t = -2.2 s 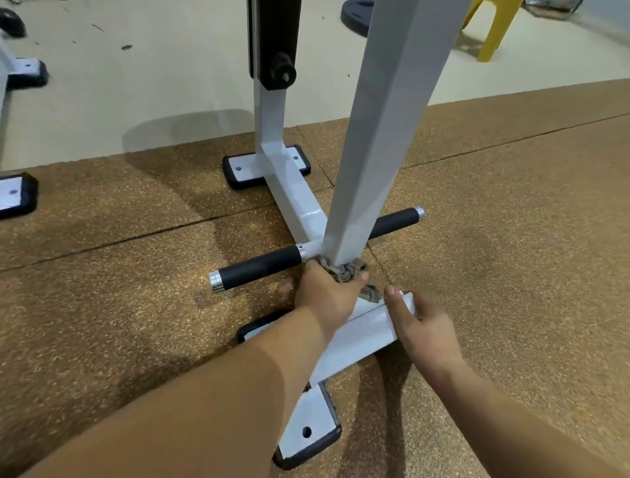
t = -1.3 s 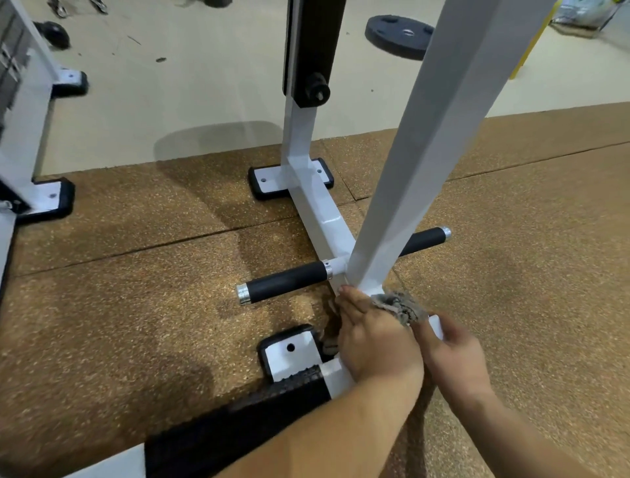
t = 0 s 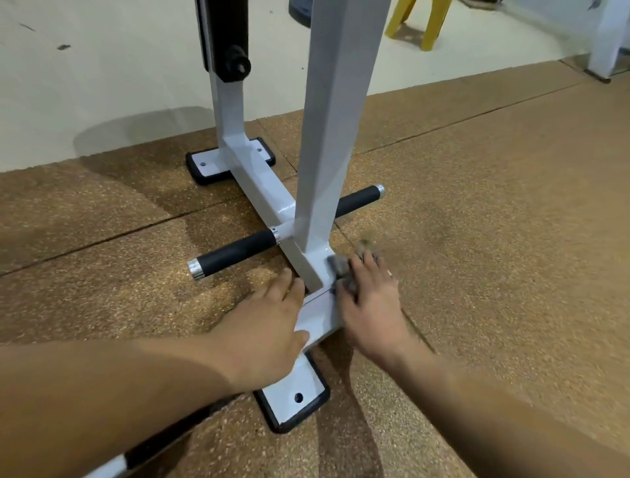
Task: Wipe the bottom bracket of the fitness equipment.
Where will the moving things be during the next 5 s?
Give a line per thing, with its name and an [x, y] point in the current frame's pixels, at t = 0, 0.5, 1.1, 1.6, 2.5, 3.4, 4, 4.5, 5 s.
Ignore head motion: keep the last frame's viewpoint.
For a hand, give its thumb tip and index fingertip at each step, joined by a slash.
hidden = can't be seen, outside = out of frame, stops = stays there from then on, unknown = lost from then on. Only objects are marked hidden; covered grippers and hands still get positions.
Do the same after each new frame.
gray cleaning rag: [346, 270] [296, 313] [367, 277] [396, 278] [214, 312] [323, 355] [266, 406] [298, 376] [281, 415]
left hand: [308, 327]/[302, 273] [251, 391]/[269, 319] [244, 400]/[262, 336] [246, 392]/[260, 334] [205, 393]/[220, 338] [218, 403]/[246, 343] [217, 411]/[248, 353] [226, 401]/[238, 338] [235, 441]/[258, 353]
right hand: [346, 279]/[350, 259] [303, 340]/[301, 297] [369, 292]/[381, 259] [390, 299]/[401, 281] [218, 336]/[231, 323] [336, 351]/[353, 344] [268, 421]/[280, 392] [304, 370]/[321, 350] [267, 386]/[274, 390]

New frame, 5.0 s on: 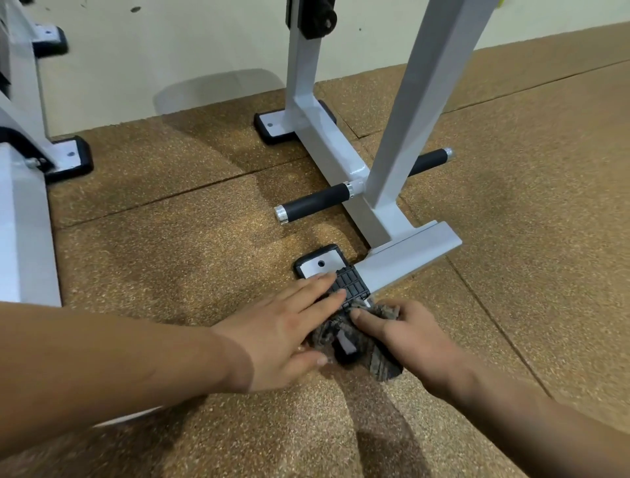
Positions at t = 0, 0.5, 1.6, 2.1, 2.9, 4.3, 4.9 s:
gray cleaning rag: [362, 340] [267, 277] [214, 337] [229, 351] [176, 359] [205, 378] [241, 349]
left hand: [329, 352]/[347, 285] [267, 289]/[262, 249] [238, 389]/[231, 319] [239, 373]/[211, 322] [192, 401]/[174, 335] [197, 368]/[198, 328] [224, 342]/[215, 336]
right hand: [350, 315]/[354, 321] [307, 273]/[303, 271] [239, 293]/[258, 311] [241, 296]/[258, 310] [244, 295]/[264, 311] [241, 298]/[262, 314] [249, 310]/[269, 314]

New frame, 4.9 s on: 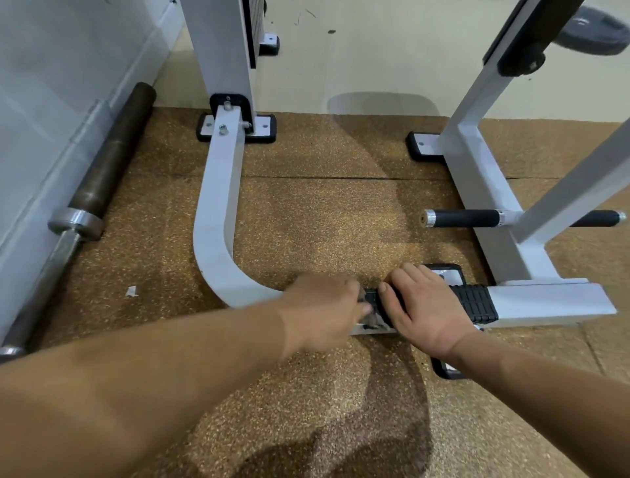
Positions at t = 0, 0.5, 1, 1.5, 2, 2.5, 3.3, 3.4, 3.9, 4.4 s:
gray cleaning rag: [366, 313] [348, 283] [368, 298] [288, 315] [296, 311] [267, 283] [307, 305] [308, 306] [306, 361] [334, 326]
left hand: [358, 300]/[345, 295] [326, 325]/[361, 285] [325, 329]/[368, 293] [286, 297]/[293, 258] [281, 308]/[286, 278] [267, 324]/[294, 276] [319, 334]/[312, 311] [337, 339]/[333, 318] [312, 360]/[289, 351] [356, 319]/[315, 320]
right hand: [384, 284]/[395, 297] [384, 285]/[392, 297] [385, 293]/[386, 295] [377, 286]/[388, 298] [363, 287]/[384, 294] [357, 262]/[385, 289] [364, 262]/[388, 290] [366, 262]/[389, 291] [373, 268]/[390, 291] [375, 269]/[397, 294]

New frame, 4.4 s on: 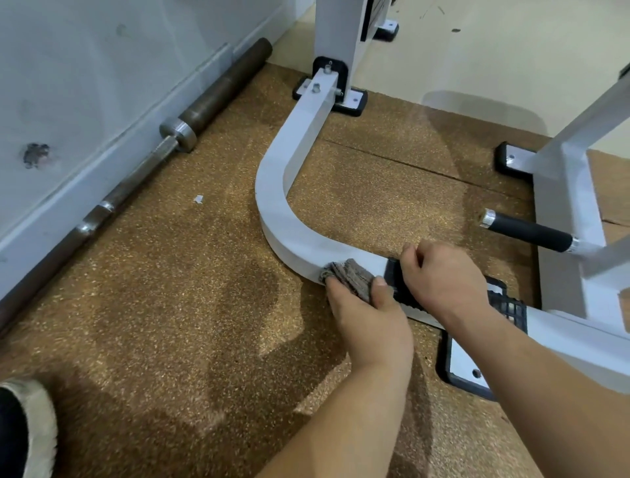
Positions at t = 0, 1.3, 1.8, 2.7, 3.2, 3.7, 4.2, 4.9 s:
gray cleaning rag: [351, 278] [355, 250] [383, 269] [333, 241] [377, 257] [355, 241] [363, 246] [318, 229]
left hand: [374, 277]/[336, 269] [356, 263]/[351, 234] [365, 291]/[380, 263] [325, 246]/[335, 231] [363, 262]/[375, 252] [369, 241]/[346, 250] [351, 274]/[374, 243] [291, 246]/[309, 228]
right hand: [410, 243]/[423, 272] [413, 247]/[425, 271] [408, 246]/[422, 272] [408, 242]/[417, 271] [393, 254]/[409, 271] [410, 251]/[411, 275] [411, 252]/[413, 272] [396, 223]/[398, 260]

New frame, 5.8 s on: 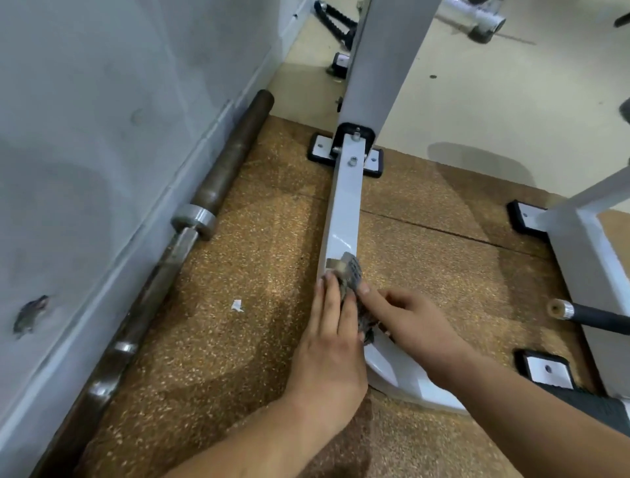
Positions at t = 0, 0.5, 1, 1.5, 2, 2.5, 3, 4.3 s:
gray cleaning rag: [352, 286] [347, 306] [344, 290] [351, 301] [351, 279] [355, 289] stops
left hand: [358, 325]/[344, 275] [333, 305]/[318, 289] [359, 313]/[354, 311] [345, 315]/[344, 275] [366, 296]/[347, 254] [373, 291]/[334, 244] [352, 291]/[326, 253] [369, 283]/[326, 236]
right hand: [361, 287]/[368, 317] [365, 270]/[377, 282] [363, 263]/[362, 291] [357, 260]/[367, 289] [377, 285]/[380, 284] [370, 312]/[383, 270] [373, 290]/[385, 270] [395, 304]/[420, 279]

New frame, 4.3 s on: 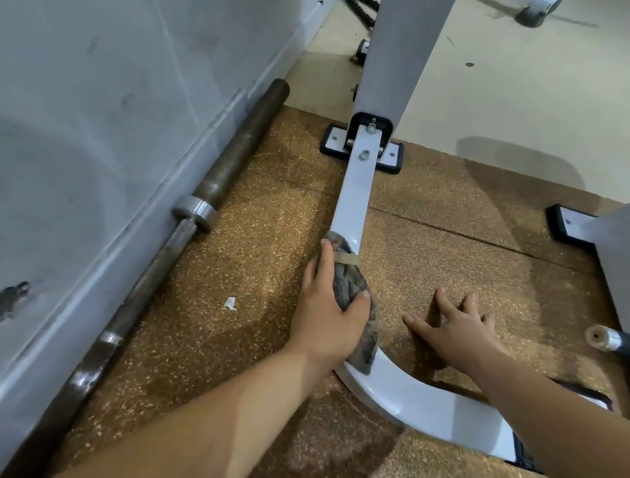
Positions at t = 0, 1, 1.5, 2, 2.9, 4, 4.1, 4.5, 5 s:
gray cleaning rag: [350, 296] [360, 248] [368, 237] [370, 205] [362, 202] [364, 225] [363, 223] [359, 275] [355, 299]
left hand: [367, 289]/[323, 234] [369, 246]/[357, 201] [371, 228]/[363, 191] [372, 196]/[368, 165] [362, 191]/[347, 159] [367, 228]/[357, 187] [366, 229]/[357, 187] [369, 285]/[346, 238] [331, 311]/[315, 256]
right hand: [400, 313]/[434, 286] [373, 279]/[407, 243] [372, 244]/[407, 197] [370, 242]/[395, 196] [380, 225]/[417, 193] [381, 222]/[413, 197] [377, 227]/[403, 197] [381, 249]/[392, 251] [377, 220]/[401, 249]

